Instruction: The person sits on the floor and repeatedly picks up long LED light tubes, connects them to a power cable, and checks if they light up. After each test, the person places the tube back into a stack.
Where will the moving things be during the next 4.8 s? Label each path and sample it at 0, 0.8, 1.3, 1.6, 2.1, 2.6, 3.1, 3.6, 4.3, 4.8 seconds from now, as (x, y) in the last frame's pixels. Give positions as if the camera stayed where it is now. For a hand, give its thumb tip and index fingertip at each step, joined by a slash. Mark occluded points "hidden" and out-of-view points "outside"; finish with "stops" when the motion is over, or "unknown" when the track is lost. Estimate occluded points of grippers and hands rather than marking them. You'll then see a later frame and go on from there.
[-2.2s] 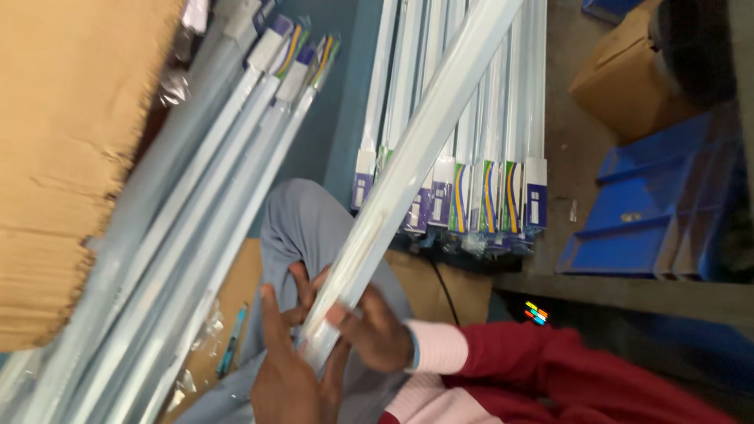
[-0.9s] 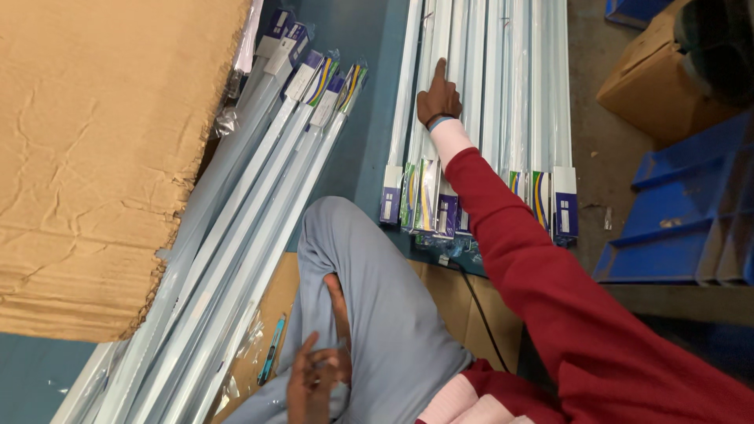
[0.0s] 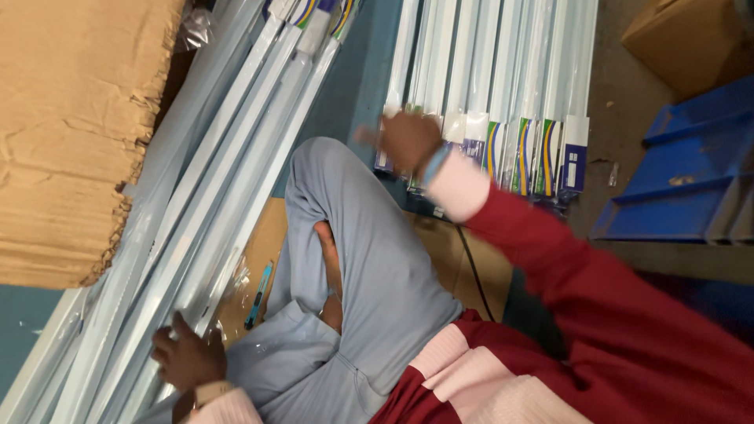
wrapped white LED tube: (177, 324) (234, 315) (205, 381) (228, 349) (241, 321) (246, 314) (244, 320) (256, 301) (250, 309) (240, 319)
black power cable with white connector: (470, 259) (470, 259) (470, 259) (470, 259) (470, 259) (470, 259) (470, 259) (443, 244) (394, 267) (302, 286)
left hand: (216, 333)/(174, 315) (272, 309)/(260, 291) (296, 319)/(272, 300) (296, 316)/(277, 297) (303, 267)/(302, 259) (302, 258)/(298, 254) (298, 259)/(296, 255) (300, 262)/(298, 260) (294, 259)/(292, 259) (287, 266)/(289, 262)
right hand: (358, 137)/(386, 133) (304, 183)/(274, 168) (374, 248)/(373, 242) (320, 260)/(309, 249) (302, 261)/(307, 253) (314, 245)/(312, 247) (318, 250)/(317, 252) (460, 232)/(478, 227) (424, 230)/(424, 224) (358, 229)/(354, 222)

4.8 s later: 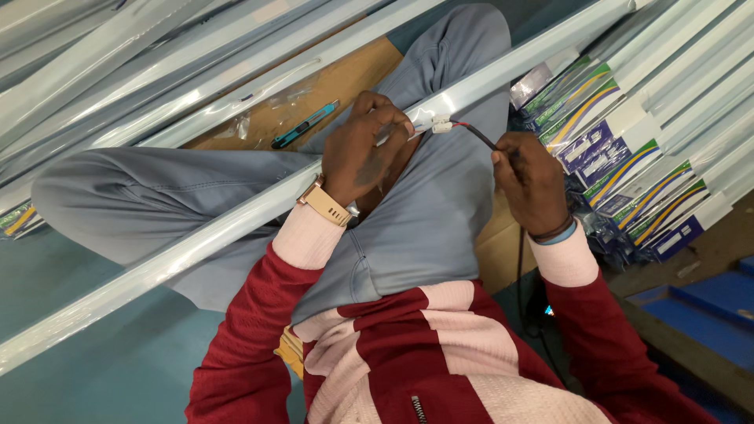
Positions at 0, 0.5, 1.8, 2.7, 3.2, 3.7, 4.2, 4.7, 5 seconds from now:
wrapped white LED tube: (389, 132) (390, 135) (388, 139) (403, 139) (417, 117) (418, 116) (435, 120) (444, 136) (544, 109)
black power cable with white connector: (501, 153) (502, 151) (495, 154) (525, 159) (610, 161) (630, 166) (544, 208) (657, 314) (657, 314)
left hand: (408, 130)/(407, 128) (414, 131)/(403, 133) (416, 133)/(403, 134) (415, 136)/(414, 130) (407, 127)/(401, 130) (411, 125)/(403, 127) (434, 122)/(427, 109) (425, 182)/(417, 138) (430, 217)/(443, 130)
right hand: (495, 154)/(500, 145) (497, 151)/(502, 141) (495, 154)/(500, 148) (499, 159)/(503, 157) (498, 163)/(511, 156) (493, 165)/(503, 157) (529, 214)/(529, 214) (489, 208)/(481, 188) (585, 111)/(572, 115)

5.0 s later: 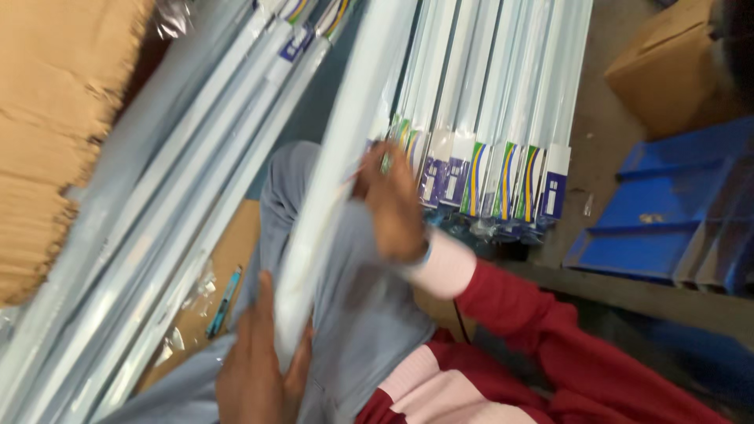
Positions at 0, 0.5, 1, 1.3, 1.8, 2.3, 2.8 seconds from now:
wrapped white LED tube: (332, 188) (386, 65) (382, 7) outside outside (424, 3) (417, 6)
left hand: (310, 336)/(264, 273) (358, 335)/(316, 272) (375, 283)/(360, 241) (363, 274)/(334, 232) (260, 325)/(248, 304) (266, 332)/(257, 313) (262, 334)/(252, 317)
right hand: (368, 160)/(366, 165) (348, 198)/(342, 188) (347, 151)/(376, 108) outside (404, 22)/outside (405, 62)/(405, 57) (397, 62)/(409, 19)

